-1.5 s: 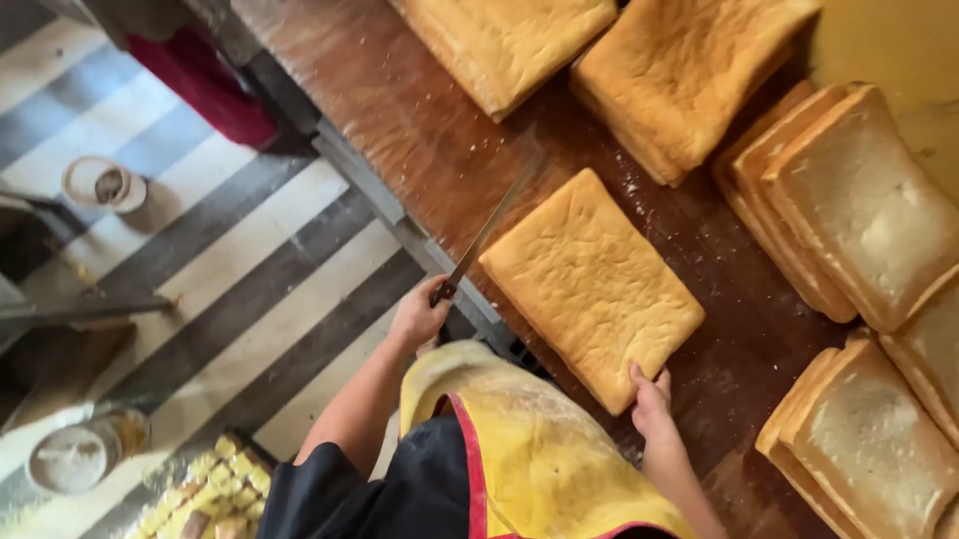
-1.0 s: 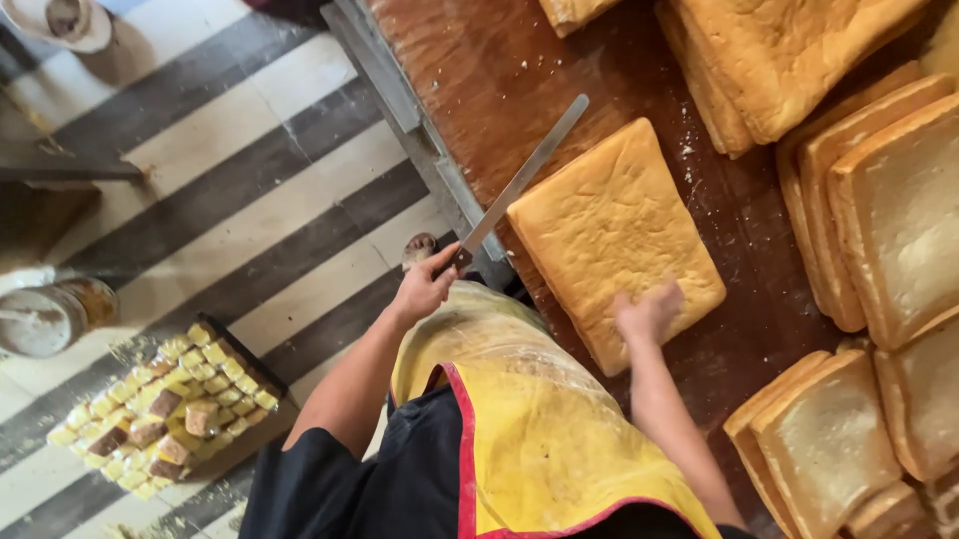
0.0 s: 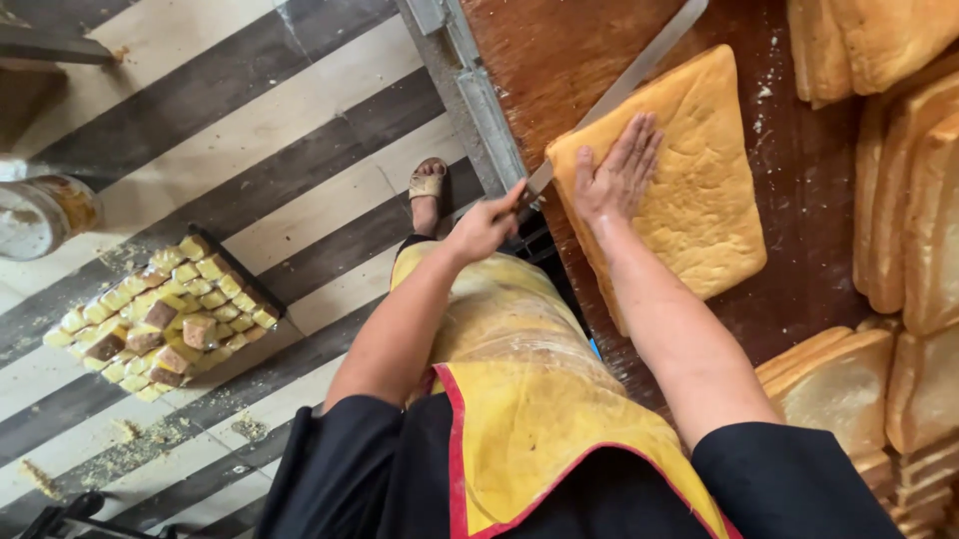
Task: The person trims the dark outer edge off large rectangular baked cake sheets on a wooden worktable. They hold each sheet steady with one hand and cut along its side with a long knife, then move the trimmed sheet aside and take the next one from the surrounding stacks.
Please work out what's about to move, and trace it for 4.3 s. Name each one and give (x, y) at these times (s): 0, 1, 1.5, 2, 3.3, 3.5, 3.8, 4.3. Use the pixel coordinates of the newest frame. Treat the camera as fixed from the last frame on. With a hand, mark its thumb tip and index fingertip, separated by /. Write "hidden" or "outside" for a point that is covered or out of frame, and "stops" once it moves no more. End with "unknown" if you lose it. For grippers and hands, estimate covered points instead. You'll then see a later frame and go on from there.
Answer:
long knife with dark wooden handle: (602, 108) (655, 64) (501, 198) (515, 185) (730, 64) (712, 68) (734, 66) (749, 81)
golden rectangular cake sheet: (659, 192) (683, 181) (641, 214) (664, 205) (658, 213) (665, 209) (670, 205) (670, 199)
left hand: (506, 221)/(523, 180) (527, 205)/(541, 166) (449, 253)/(471, 213) (474, 221)/(499, 181) (510, 192)/(525, 167) (494, 227)/(514, 193) (520, 208)/(533, 188) (529, 208)/(544, 182)
right hand: (584, 148)/(644, 115) (562, 153)/(611, 112) (614, 103)/(684, 65) (611, 109)/(684, 71) (614, 109)/(661, 66) (613, 112)/(658, 60) (618, 105)/(661, 59) (619, 96)/(666, 54)

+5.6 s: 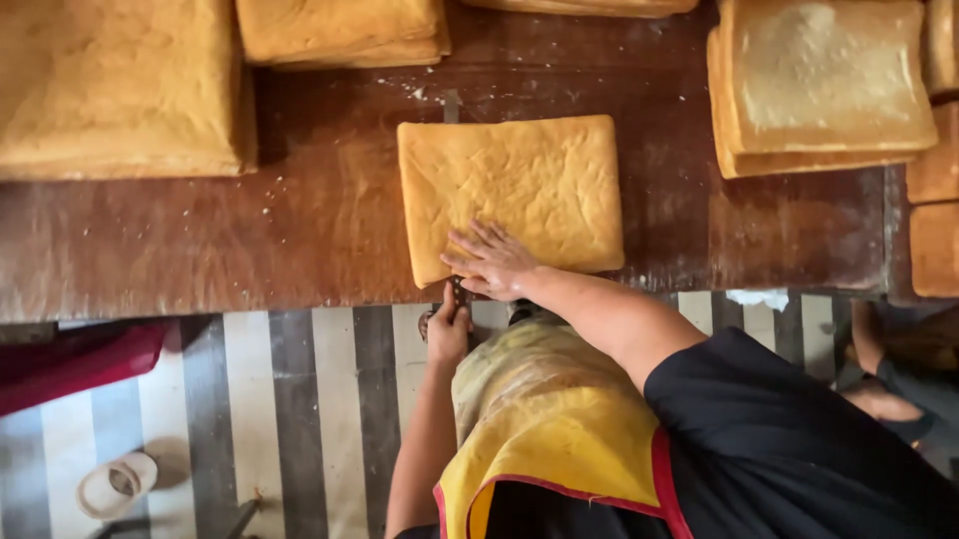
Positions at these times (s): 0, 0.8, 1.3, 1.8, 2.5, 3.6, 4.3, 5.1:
long knife with dark wooden handle: (454, 286) (463, 296) (471, 295) (476, 304) (468, 271) (441, 271) (455, 280) (472, 90)
golden rectangular cake sheet: (511, 198) (517, 186) (512, 188) (516, 199) (522, 183) (453, 183) (465, 184) (464, 183)
left hand: (466, 309)/(451, 282) (474, 358)/(459, 326) (474, 338)/(462, 305) (479, 363)/(470, 328) (463, 319)/(455, 286) (452, 299)/(432, 267) (460, 330)/(445, 297) (463, 297)/(451, 266)
right hand: (464, 284)/(445, 255) (451, 272)/(431, 249) (447, 263)/(426, 241) (444, 270)/(423, 244) (589, 214)/(602, 193) (459, 277)/(443, 232) (452, 261)/(440, 230) (449, 272)/(436, 235)

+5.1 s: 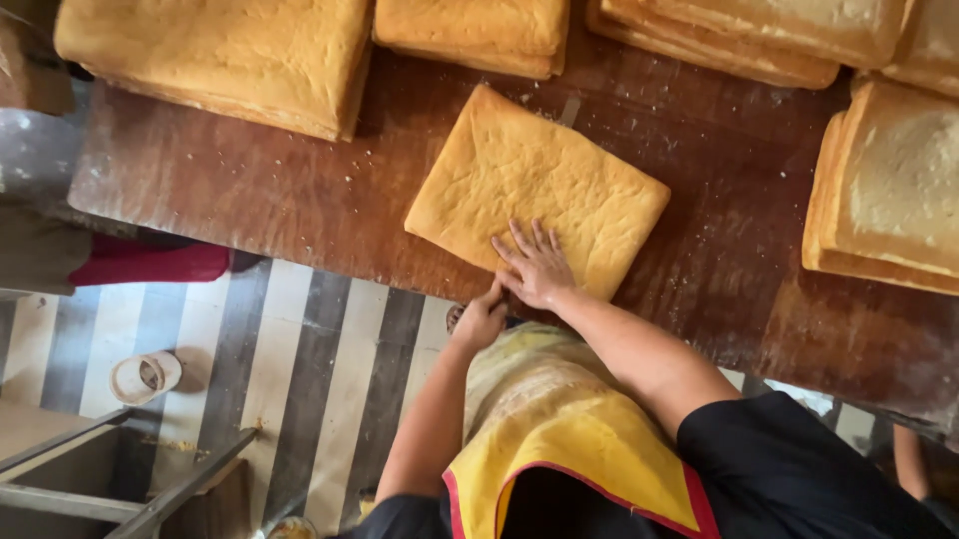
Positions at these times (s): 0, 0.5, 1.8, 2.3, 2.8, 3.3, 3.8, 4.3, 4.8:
long knife with dark wooden handle: (569, 112) (585, 122) (513, 307) (523, 281) (532, 287) (527, 294) (530, 300) (538, 297) (529, 291)
left hand: (504, 305)/(502, 273) (505, 309)/(503, 278) (498, 354)/(499, 314) (508, 320)/(507, 286) (526, 316)/(523, 281) (513, 345)/(511, 309) (502, 366)/(508, 323) (515, 346)/(522, 302) (497, 344)/(507, 310)
right hand: (497, 278)/(495, 240) (500, 274)/(493, 240) (501, 266)/(495, 235) (562, 294)/(578, 255) (562, 300)/(570, 259) (565, 299)/(567, 257) (565, 299)/(566, 263) (559, 298)/(562, 263) (613, 251)/(640, 214)

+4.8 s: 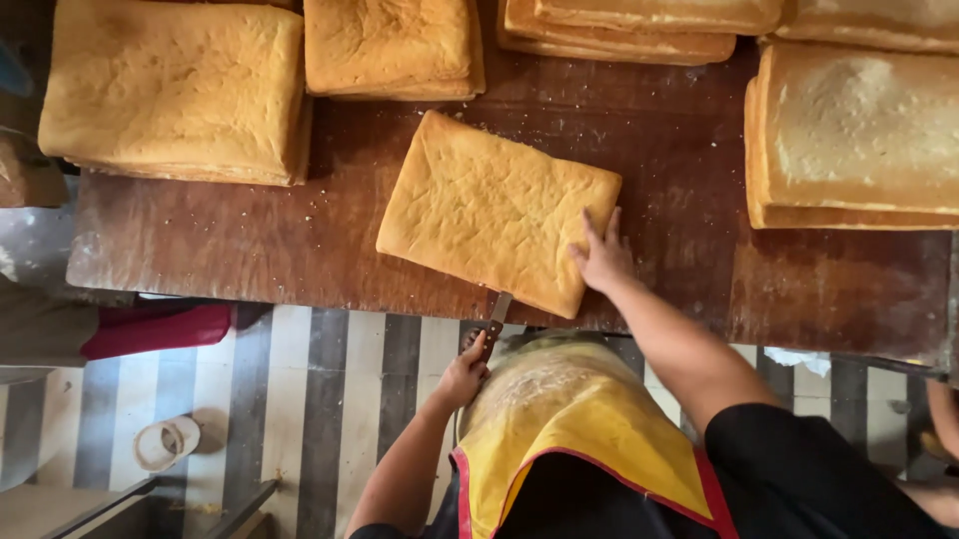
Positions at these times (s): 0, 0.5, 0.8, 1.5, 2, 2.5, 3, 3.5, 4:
long knife with dark wooden handle: (502, 304) (514, 315) (519, 294) (513, 323) (514, 323) (513, 321) (504, 321) (493, 325) (493, 327)
golden rectangular cake sheet: (499, 213) (505, 222) (502, 211) (502, 230) (504, 229) (499, 230) (501, 230) (503, 237) (501, 241)
left hand: (482, 361)/(486, 327) (495, 366)/(496, 332) (509, 324)/(511, 295) (492, 365)/(494, 333) (491, 369)/(497, 335) (488, 360)/(496, 329) (474, 358)/(486, 327) (473, 351)/(485, 324) (464, 357)/(477, 327)
right hand: (568, 250)/(585, 211) (580, 241)/(613, 201) (584, 234)/(614, 198) (597, 230)/(619, 202) (598, 229)/(619, 202) (596, 229)/(618, 202) (595, 229)/(616, 205) (596, 234)/(612, 206) (591, 237)/(604, 207)

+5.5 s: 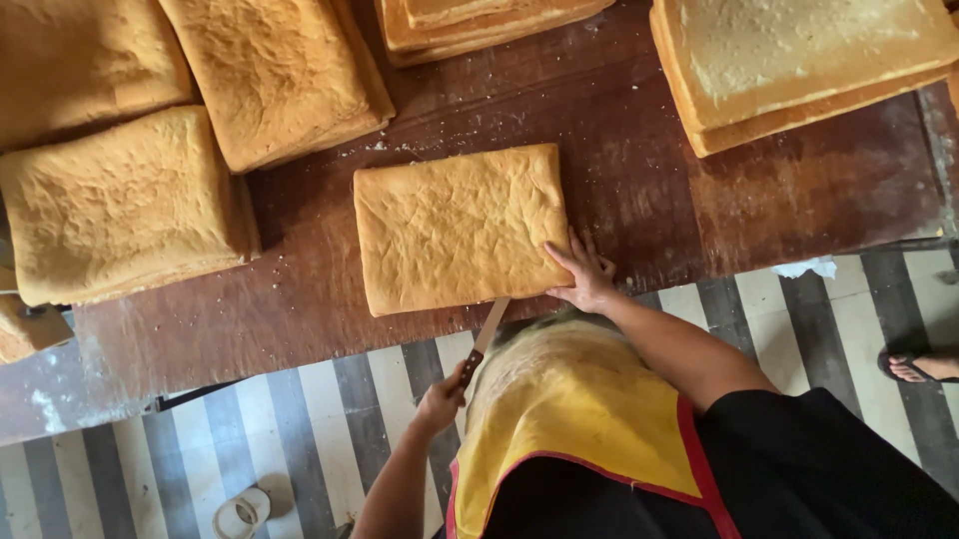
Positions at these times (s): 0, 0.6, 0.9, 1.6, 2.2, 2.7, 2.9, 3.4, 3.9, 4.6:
long knife with dark wooden handle: (498, 310) (505, 308) (575, 179) (579, 210) (514, 295) (503, 305) (510, 297) (562, 268) (550, 290) (561, 310)
left hand: (464, 382)/(465, 354) (471, 379)/(472, 353) (505, 327)/(504, 296) (499, 332)/(508, 301) (467, 359)/(479, 324) (423, 381)/(439, 350) (438, 369)/(454, 333) (498, 329)/(511, 303) (486, 338)/(497, 317) (497, 344)/(495, 352)
right hand: (548, 296)/(545, 244) (551, 290)/(548, 242) (552, 289)/(549, 241) (557, 289)/(556, 241) (569, 276)/(584, 266) (570, 282)/(584, 274) (575, 277)/(582, 267) (566, 274)/(571, 270) (567, 275)/(570, 275) (536, 245)/(549, 207)

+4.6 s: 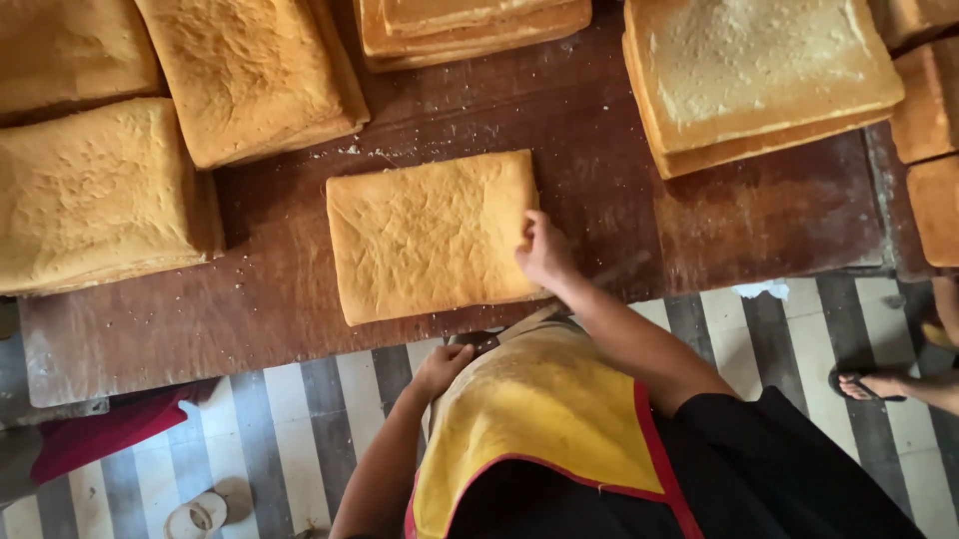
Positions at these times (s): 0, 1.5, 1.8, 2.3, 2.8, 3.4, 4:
long knife with dark wooden handle: (536, 317) (622, 201) (583, 204) stops
golden rectangular cake sheet: (436, 237) (446, 245) (443, 245) (402, 275) (278, 318) (283, 320) (297, 311)
left hand: (471, 348)/(469, 357) (361, 279)/(321, 266) (358, 265)/(352, 278) (336, 335)/(336, 333) (317, 392)/(316, 382) (255, 385)/(256, 377) (274, 374)/(275, 371)
right hand: (515, 252)/(530, 216) (572, 266)/(590, 241) (537, 261)/(554, 260) (496, 261)/(494, 246) (297, 227)/(286, 189) (433, 308)/(426, 286) (413, 298)/(410, 289)

